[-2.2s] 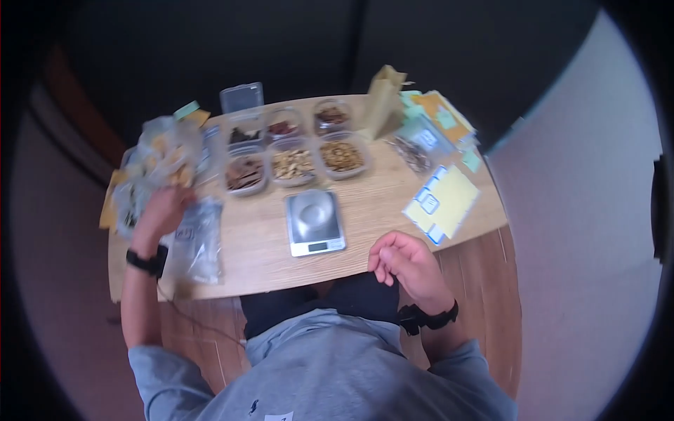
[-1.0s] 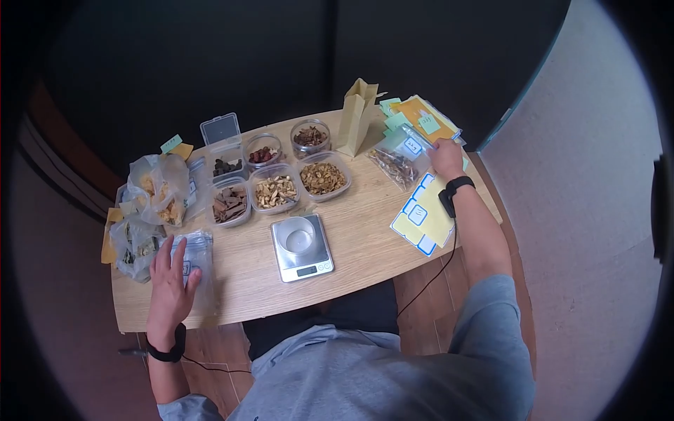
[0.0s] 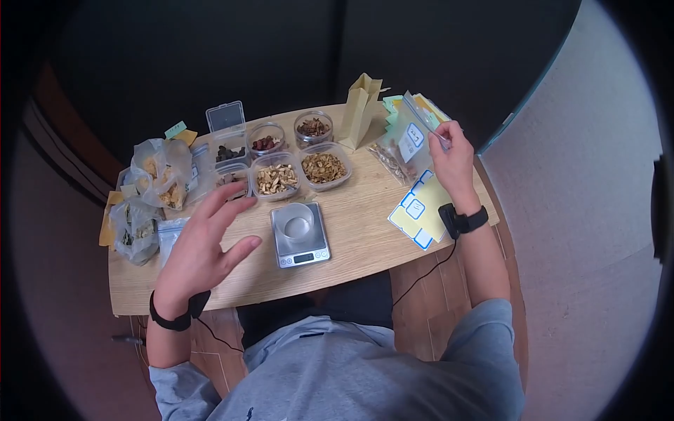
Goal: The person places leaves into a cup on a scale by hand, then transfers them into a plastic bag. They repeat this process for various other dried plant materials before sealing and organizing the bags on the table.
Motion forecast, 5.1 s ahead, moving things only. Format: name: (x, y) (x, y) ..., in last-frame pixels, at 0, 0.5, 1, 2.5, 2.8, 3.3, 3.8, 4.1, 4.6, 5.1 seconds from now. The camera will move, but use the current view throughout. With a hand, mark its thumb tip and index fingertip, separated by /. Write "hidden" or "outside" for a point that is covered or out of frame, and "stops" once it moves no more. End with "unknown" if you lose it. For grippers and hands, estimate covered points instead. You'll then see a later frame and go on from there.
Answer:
zip bag labeled 22.9: (403, 144) (379, 199) (372, 207) (339, 104) (330, 103) (315, 98) (308, 97) (313, 94) (310, 93) (306, 95)
left hand: (256, 240)/(250, 200) (359, 189)/(371, 162) (354, 185)/(355, 172) (306, 101)/(303, 106) (303, 104)/(301, 110) (294, 106)/(296, 113) (293, 106)/(298, 115) (292, 111)/(294, 118) (293, 111)/(294, 117) (292, 105)/(297, 115)
right hand: (432, 136)/(438, 133) (404, 175)/(403, 167) (375, 196)/(384, 174) (356, 128)/(358, 125) (348, 125)/(353, 118) (353, 106)/(353, 102) (335, 97)/(336, 96) (342, 87)/(347, 89) (340, 85)/(343, 86) (335, 95)/(340, 93)

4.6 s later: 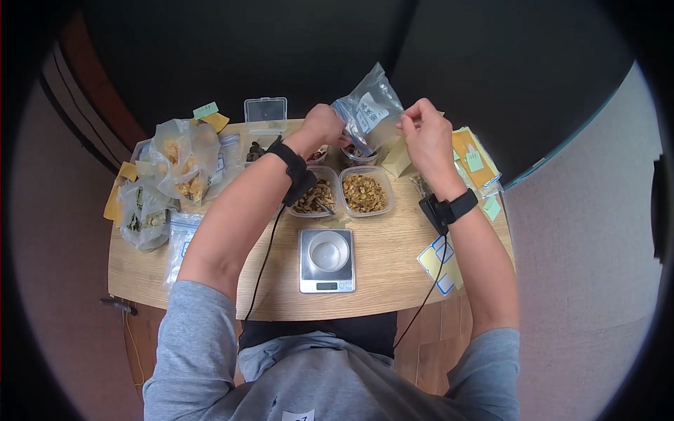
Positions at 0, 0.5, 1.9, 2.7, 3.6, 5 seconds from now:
zip bag labeled 22.9: (370, 112) (365, 111) (394, 103) (166, 292) (203, 278) (203, 278)
left hand: (343, 123)/(343, 130) (343, 116)/(347, 128) (339, 91)/(340, 98) (181, 221)/(188, 215) unknown
right hand: (406, 113)/(410, 115) (398, 122)/(403, 120) (411, 140)/(412, 146) (371, 287)/(367, 279) (450, 219)/(458, 212) (479, 188)/(483, 188)

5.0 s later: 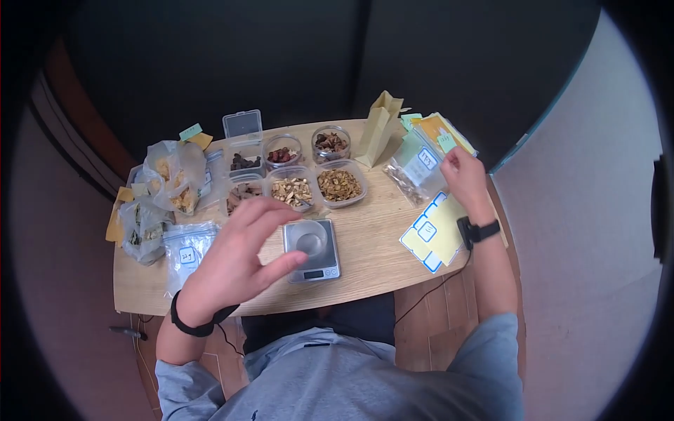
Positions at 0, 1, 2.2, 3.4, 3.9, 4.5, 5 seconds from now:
zip bag labeled 17.3: (417, 167) (401, 292) (392, 251) (408, 255) (415, 240) (409, 191) (394, 173)
left hand: (302, 257)/(295, 214) (398, 269)/(394, 256) (390, 199)/(389, 190) (375, 276)/(385, 267) (375, 251)/(375, 238) (407, 156)/(396, 159) (366, 149)/(357, 159)
right hand: (446, 161)/(450, 161) (421, 264)/(427, 255) (418, 205)/(414, 193) (437, 248)/(441, 245) (455, 234)/(461, 230) (381, 275)/(403, 201) (411, 198)/(410, 190)

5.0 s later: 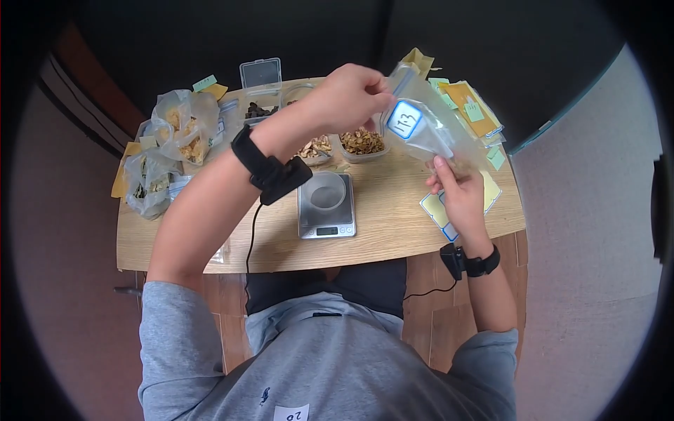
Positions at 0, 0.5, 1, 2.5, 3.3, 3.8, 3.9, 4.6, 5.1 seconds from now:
zip bag labeled 17.3: (427, 126) (400, 118) (384, 101) (370, 94) (367, 91) (365, 91) (372, 87) (371, 92) (366, 98)
left hand: (398, 98)/(386, 108) (358, 108)/(353, 116) (351, 105)/(345, 113) (340, 115)/(337, 123) (339, 116)/(333, 126) (336, 114)/(331, 124) (336, 113)/(331, 123) stops
right hand: (441, 157)/(439, 149) (421, 139)/(423, 143) (418, 118)/(420, 118) (409, 95)/(413, 98) (401, 92)/(405, 93) (394, 94)/(405, 87) (387, 111)/(403, 100) (374, 129)/(382, 132) (372, 130)/(377, 130)

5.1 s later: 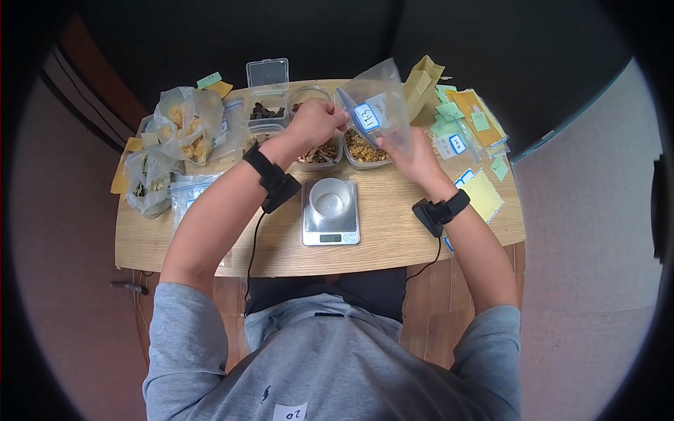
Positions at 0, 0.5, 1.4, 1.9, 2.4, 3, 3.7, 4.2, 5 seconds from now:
zip bag labeled 17.3: (375, 105) (369, 110) (369, 110) (374, 104) (396, 94) (389, 86) (393, 79) (338, 118) (202, 195)
left hand: (348, 116)/(342, 128) (347, 117)/(341, 129) (349, 116)/(343, 129) (350, 115)/(345, 128) (355, 101)/(352, 109) (351, 99)/(356, 107) (362, 98)/(345, 93) (269, 112)/(276, 115) (191, 192)/(193, 171)
right hand: (380, 138)/(384, 138) (386, 139)/(385, 134) (375, 139)/(378, 133) (377, 138)/(381, 133) (408, 114)/(401, 117) (379, 134)/(389, 127) (377, 133)/(375, 132) (385, 164)/(375, 162) (448, 195)/(450, 190)

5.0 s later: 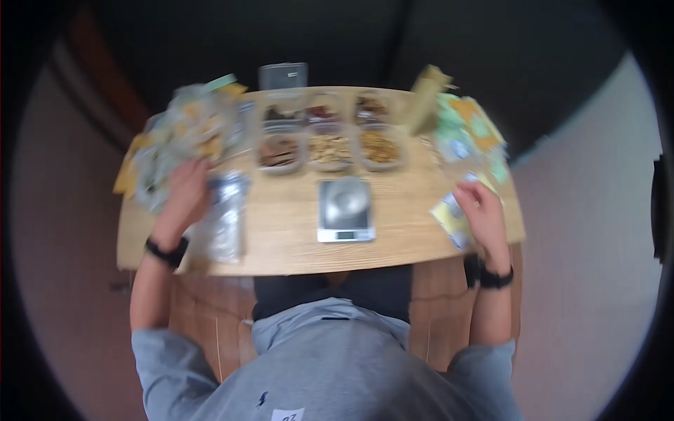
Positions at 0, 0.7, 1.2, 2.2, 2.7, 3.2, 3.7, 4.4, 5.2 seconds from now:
zip bag of pale herb slices: (453, 154) (450, 152) (463, 151) (432, 197) (431, 202) (426, 202) (428, 205) (432, 210) (441, 221)
left hand: (205, 188)/(209, 166) (232, 226)/(216, 181) (382, 191)/(378, 170) (441, 197)/(430, 204) (445, 187)/(435, 206) (438, 193)/(426, 206) (437, 185)/(428, 201) (433, 197)/(428, 209) (446, 200)/(434, 222)
right hand: (458, 193)/(458, 189) (476, 152)/(478, 157) (472, 140)/(471, 148) (436, 169)/(430, 186) (435, 178)/(430, 188) (418, 197)/(417, 196) (435, 195)/(427, 202) (434, 200)/(434, 215) (443, 210)/(432, 219)

